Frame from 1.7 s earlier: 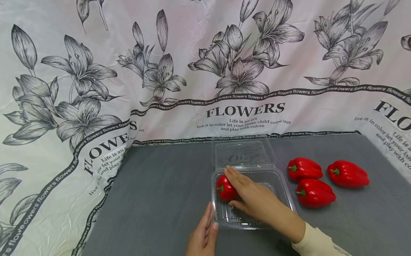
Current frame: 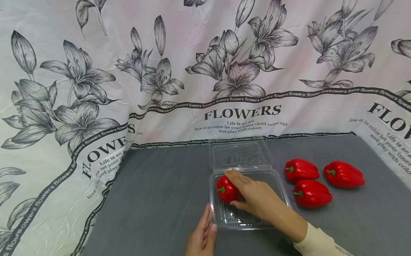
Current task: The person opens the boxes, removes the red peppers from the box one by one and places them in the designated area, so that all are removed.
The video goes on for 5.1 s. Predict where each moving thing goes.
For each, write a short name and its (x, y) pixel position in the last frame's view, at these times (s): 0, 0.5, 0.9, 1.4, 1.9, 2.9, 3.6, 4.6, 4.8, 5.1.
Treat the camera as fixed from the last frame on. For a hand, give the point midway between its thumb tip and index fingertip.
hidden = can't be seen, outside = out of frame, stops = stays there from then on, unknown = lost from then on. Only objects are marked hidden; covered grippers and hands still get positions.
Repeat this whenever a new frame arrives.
red bell pepper: (229, 189) (233, 187) (237, 184) (244, 182) (250, 179) (259, 174) (269, 172) (284, 168) (288, 168) (293, 168)
right hand: (231, 187) (235, 185) (240, 184) (246, 181) (253, 180) (262, 176) (273, 173) (287, 169) (292, 169) (296, 170)

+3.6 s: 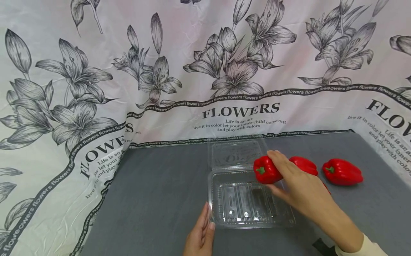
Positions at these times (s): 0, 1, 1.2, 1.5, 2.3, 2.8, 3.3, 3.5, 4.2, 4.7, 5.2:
red bell pepper: (268, 170) (283, 166) (287, 166) (291, 166) (304, 166) (317, 168) (331, 170) (335, 172) (346, 185) (348, 192) (348, 194)
right hand: (272, 171) (286, 167) (290, 167) (295, 168) (308, 168) (319, 169) (333, 172) (336, 172) (349, 182) (350, 187) (349, 189)

